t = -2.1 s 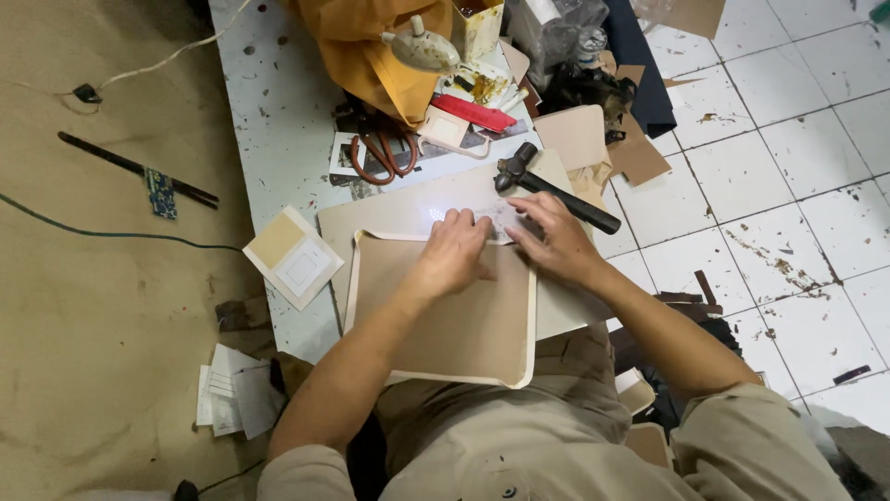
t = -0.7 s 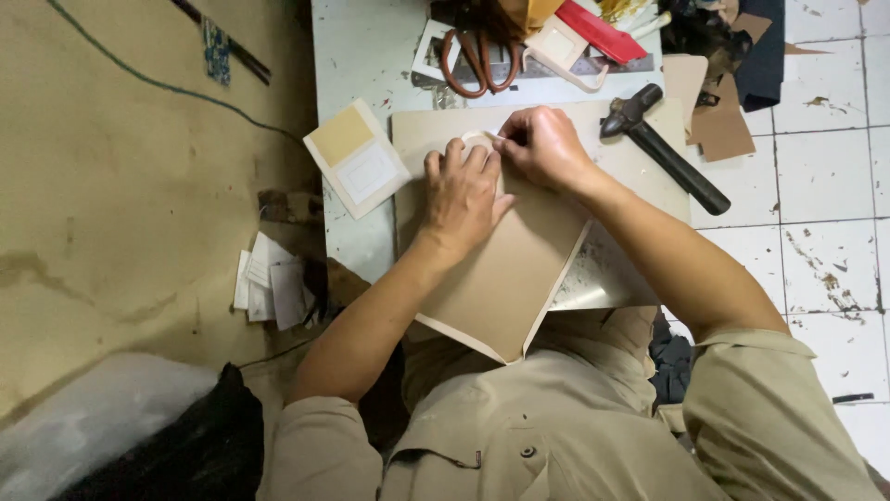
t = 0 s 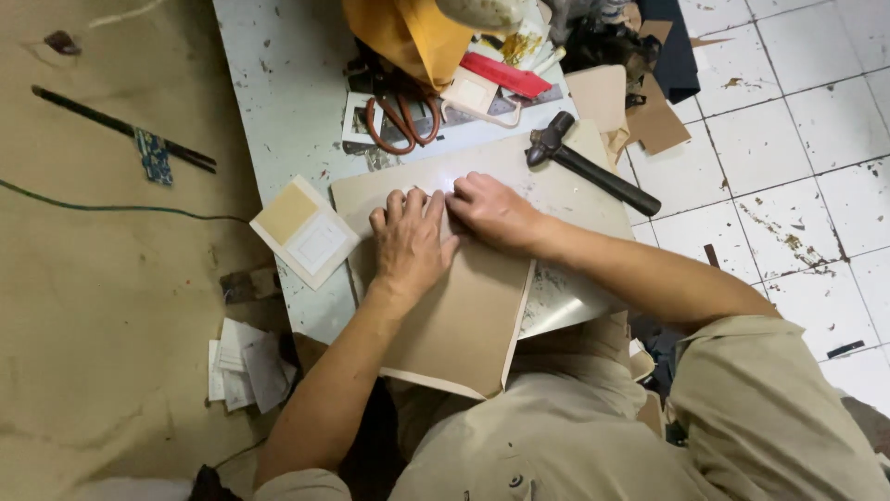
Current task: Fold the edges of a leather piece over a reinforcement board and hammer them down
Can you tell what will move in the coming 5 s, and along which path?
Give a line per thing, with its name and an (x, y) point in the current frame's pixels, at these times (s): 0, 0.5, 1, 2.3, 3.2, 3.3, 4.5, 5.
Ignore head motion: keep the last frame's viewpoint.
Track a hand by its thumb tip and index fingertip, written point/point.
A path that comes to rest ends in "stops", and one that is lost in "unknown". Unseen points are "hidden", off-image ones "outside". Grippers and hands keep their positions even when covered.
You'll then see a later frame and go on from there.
cream leather piece with tan reinforcement board: (451, 295) (448, 293) (448, 291) (445, 289) (414, 243) (416, 248) stops
left hand: (456, 241)/(440, 195) (478, 245)/(459, 202) (491, 245)/(476, 206) (513, 259)/(508, 228) unknown
right hand: (451, 220)/(452, 203) (480, 227)/(474, 213) (511, 220)/(495, 211) (534, 238)/(528, 229) (524, 286)/(517, 260) (520, 299)/(514, 272) (507, 288)/(510, 285) (510, 293)/(516, 281)

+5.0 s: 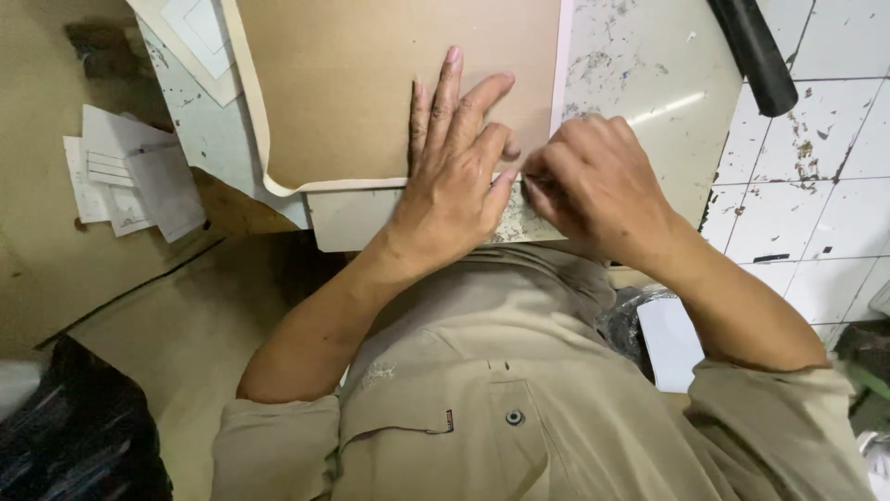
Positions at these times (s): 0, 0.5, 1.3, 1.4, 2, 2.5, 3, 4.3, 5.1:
left hand: (503, 173)/(508, 164) (513, 176)/(513, 176) (515, 177)/(517, 178) (515, 177)/(517, 176) (515, 180)/(521, 170) (518, 179)/(521, 173) (503, 182)/(513, 159) (492, 180)/(512, 185) (498, 184)/(515, 177)
right hand: (532, 183)/(548, 168) (537, 177)/(542, 172) (542, 174)/(544, 170) (540, 174)/(544, 168) (538, 192)/(542, 161) (541, 184)/(547, 168) (524, 200)/(535, 160) (538, 183)/(542, 172) (538, 195)/(532, 172)

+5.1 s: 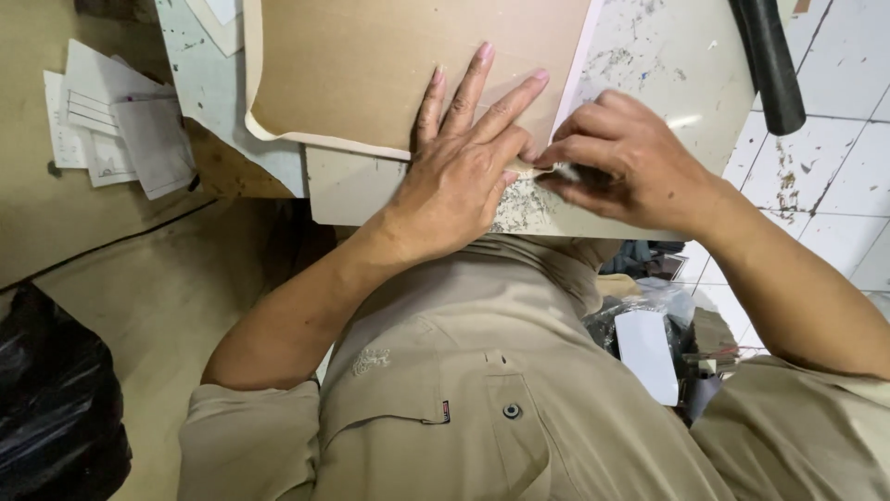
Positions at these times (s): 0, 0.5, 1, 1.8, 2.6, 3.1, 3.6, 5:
left hand: (502, 175)/(520, 169) (502, 173)/(520, 176) (502, 174)/(522, 170) (508, 176)/(521, 161) (521, 175)/(520, 175) (515, 174)/(518, 172) (521, 175)/(519, 177) (525, 176)/(538, 99)
right hand: (542, 190)/(538, 166) (545, 178)/(541, 169) (544, 182)/(542, 159) (548, 166)/(544, 168) (545, 170)/(544, 157) (546, 177)/(547, 159) (546, 170)/(541, 157) (538, 164)/(526, 159)

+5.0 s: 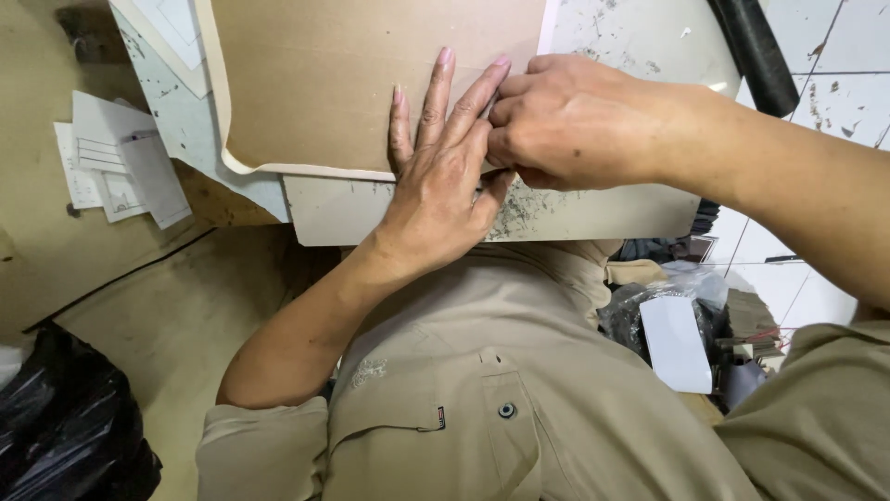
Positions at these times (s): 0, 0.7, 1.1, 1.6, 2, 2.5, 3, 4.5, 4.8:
cream leather piece with tan reinforcement board: (374, 68) (370, 66) (370, 60) (372, 58) (371, 56) (372, 61) (369, 70) (370, 57) (487, 251)
black-handled hammer: (748, 36) (748, 36) (748, 36) (748, 36) (664, 119) (582, 200) (547, 207) (705, 70) (713, 90)
left hand: (501, 184)/(506, 106) (493, 181)/(497, 151) (491, 182)/(485, 169) (499, 178)/(483, 167) (495, 176)/(484, 169) (499, 146)/(485, 152) (464, 156)/(473, 156) (442, 179)/(474, 176) (378, 339)/(361, 357)
right hand: (515, 169)/(504, 164) (515, 152)/(522, 155) (515, 150)/(510, 155) (504, 118)/(520, 106) unknown

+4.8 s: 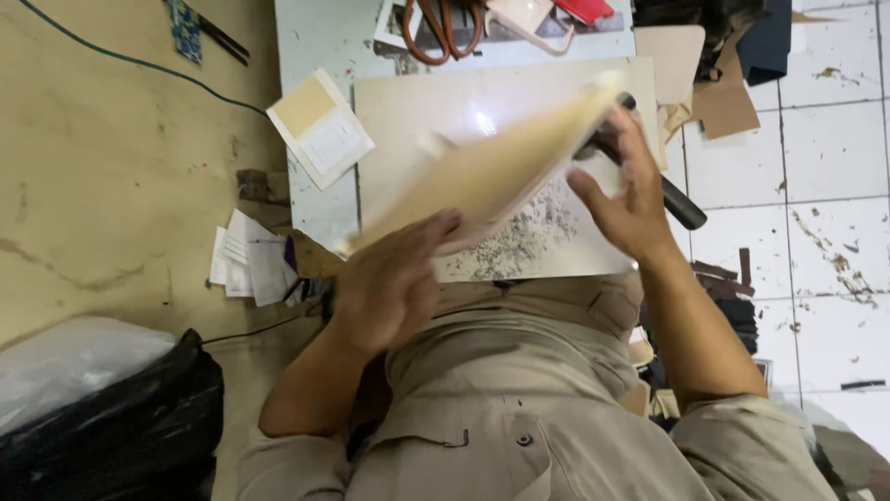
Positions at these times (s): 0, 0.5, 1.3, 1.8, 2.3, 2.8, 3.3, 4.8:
cream leather piece with tan reinforcement board: (487, 170) (523, 190) (523, 193) (489, 170) (428, 133) (433, 161) stops
left hand: (432, 251)/(426, 224) (423, 171)/(406, 136) (434, 173)/(408, 130) (414, 117)/(387, 78) (414, 218)/(410, 221) (478, 237)/(470, 221) (476, 230)/(468, 219) (483, 236)/(488, 233)
right hand: (570, 173)/(603, 99) (574, 150)/(587, 137) (575, 153)/(586, 145) (553, 148)/(557, 104) (505, 228)/(493, 188) (488, 235)/(496, 230) (488, 236)/(508, 234) (501, 228)/(500, 228)

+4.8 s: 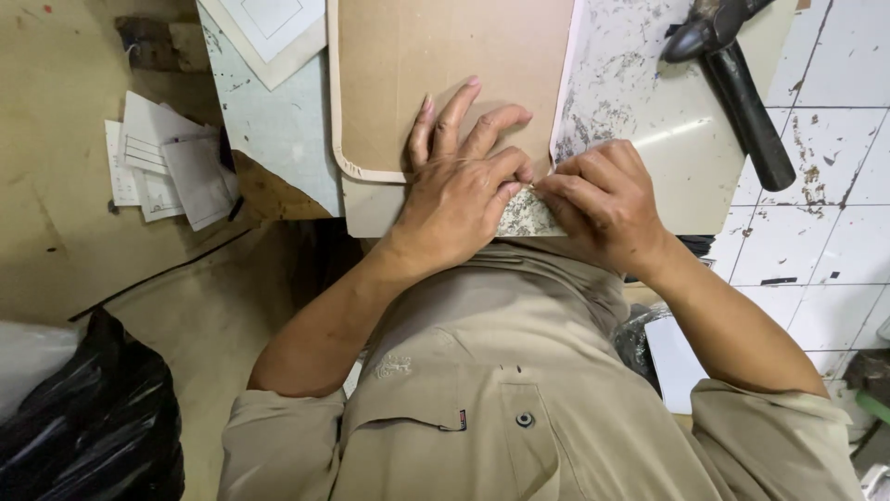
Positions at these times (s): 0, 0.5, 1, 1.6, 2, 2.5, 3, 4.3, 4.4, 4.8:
left hand: (513, 188)/(522, 189) (510, 192)/(517, 184) (509, 192)/(522, 182) (514, 193)/(520, 180) (496, 193)/(500, 172) (487, 190)/(494, 195) (487, 195)/(492, 184) (496, 192)/(502, 188) stops
right hand: (545, 187)/(542, 185) (533, 194)/(541, 182) (540, 196)/(542, 171) (540, 189)/(537, 182) (512, 209)/(519, 194) (518, 192)/(516, 188) (509, 200)/(515, 186) (523, 191)/(519, 185) (520, 190)/(518, 184) (526, 196)/(521, 173)

